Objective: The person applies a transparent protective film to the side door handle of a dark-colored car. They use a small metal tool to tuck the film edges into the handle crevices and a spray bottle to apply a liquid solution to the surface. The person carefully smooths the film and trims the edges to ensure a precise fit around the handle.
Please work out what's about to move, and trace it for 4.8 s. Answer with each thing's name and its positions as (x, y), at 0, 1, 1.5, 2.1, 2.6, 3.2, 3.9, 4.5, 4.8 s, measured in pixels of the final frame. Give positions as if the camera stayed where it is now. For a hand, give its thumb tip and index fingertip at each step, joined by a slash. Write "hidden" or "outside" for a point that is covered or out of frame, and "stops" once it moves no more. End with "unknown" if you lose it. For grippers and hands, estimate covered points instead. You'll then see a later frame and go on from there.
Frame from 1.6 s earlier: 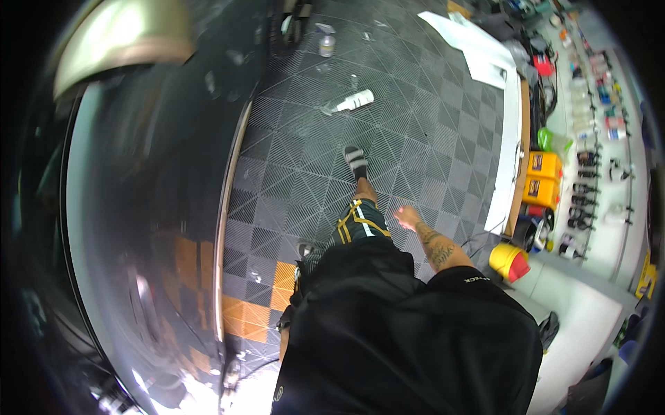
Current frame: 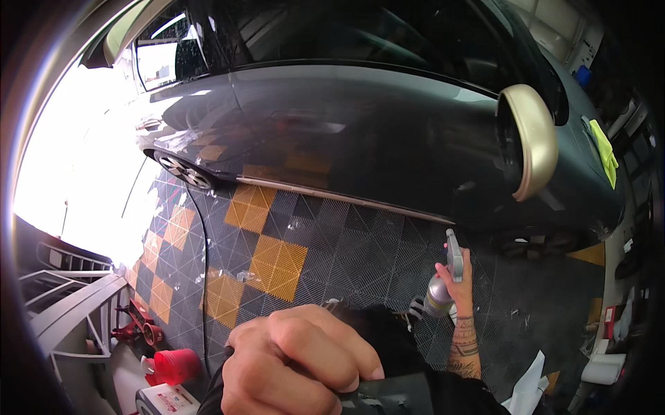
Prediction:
grey trigger spray bottle: (443, 284) (294, 137) (262, 141) (264, 166) (269, 172) (256, 156) (269, 169) (283, 156) (286, 158)
left hand: outside (296, 119)/(293, 110) (297, 120)/(298, 114) (301, 127)/(302, 117) (307, 135)/(306, 121) (300, 145)/(303, 123) (298, 141)/(303, 120) (301, 130)/(303, 125) (305, 130)/(306, 124)
right hand: (440, 268)/(450, 251) (309, 178)/(317, 156) (297, 185)/(307, 166) (306, 206)/(313, 186) (312, 202)/(315, 182) (299, 186)/(300, 168) (300, 193)/(306, 172) (304, 146)/(304, 141) (305, 145)/(309, 144)

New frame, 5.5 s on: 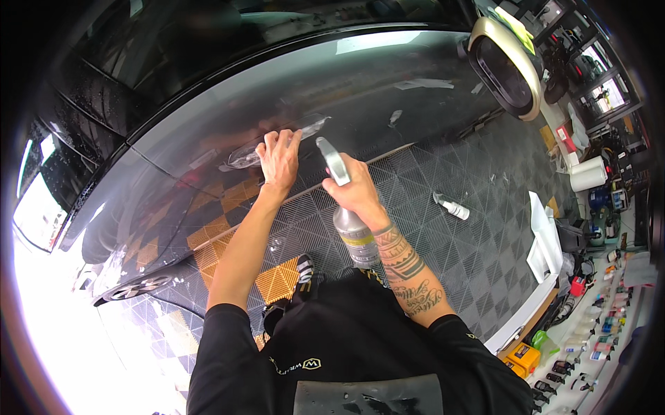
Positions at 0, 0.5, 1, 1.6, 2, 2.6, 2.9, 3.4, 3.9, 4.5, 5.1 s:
grey trigger spray bottle: (352, 220) (355, 216) (337, 223) (337, 224) (354, 204) (353, 193) (360, 196) (363, 197) (363, 191) (360, 190) (345, 197)
left hand: (292, 148)/(297, 134) (289, 150)/(293, 139) (236, 160)/(230, 157) (246, 148)/(259, 141) (318, 109)/(320, 107) (363, 106)/(367, 108) (355, 107)/(358, 107) (389, 94)/(404, 94) (349, 101)/(377, 93) (334, 99)/(361, 97) (329, 101)/(329, 108)
right hand: (324, 179)/(332, 167) (331, 177)/(331, 168) (314, 208)/(302, 194) (320, 207)/(311, 189) (342, 175)/(343, 158) (339, 163)/(354, 151) (338, 174)/(356, 152) (358, 169)/(380, 150) (347, 163)/(369, 140) (327, 161)/(345, 144) (331, 167)/(339, 144)

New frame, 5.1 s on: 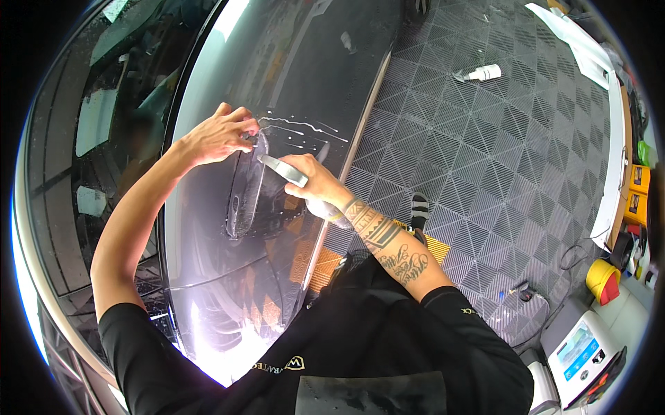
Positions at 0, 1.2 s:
left hand: (239, 147)/(244, 150) (253, 130)/(250, 131)
right hand: (286, 188)/(276, 166) (305, 166)/(295, 149)

